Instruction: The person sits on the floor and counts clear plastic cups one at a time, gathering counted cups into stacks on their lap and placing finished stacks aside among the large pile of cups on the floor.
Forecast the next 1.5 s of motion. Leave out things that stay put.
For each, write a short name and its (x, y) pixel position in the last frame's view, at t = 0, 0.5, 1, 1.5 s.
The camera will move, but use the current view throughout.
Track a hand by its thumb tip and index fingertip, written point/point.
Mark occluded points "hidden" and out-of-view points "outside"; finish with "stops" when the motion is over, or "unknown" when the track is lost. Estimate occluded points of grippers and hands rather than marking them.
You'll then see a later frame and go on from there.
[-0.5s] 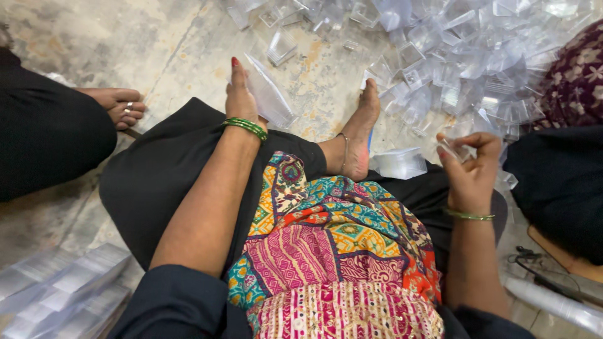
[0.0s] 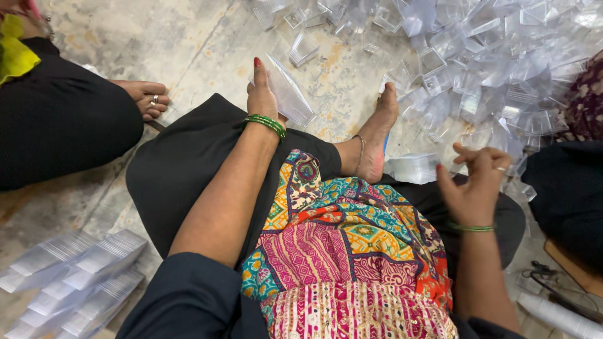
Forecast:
left hand: (255, 61)/(263, 71) (264, 62)/(264, 72) (273, 62)/(270, 67) (265, 62)/(265, 69)
right hand: (441, 170)/(459, 157) (390, 152)/(413, 134) (315, 132)/(323, 115) (306, 128)/(310, 105)

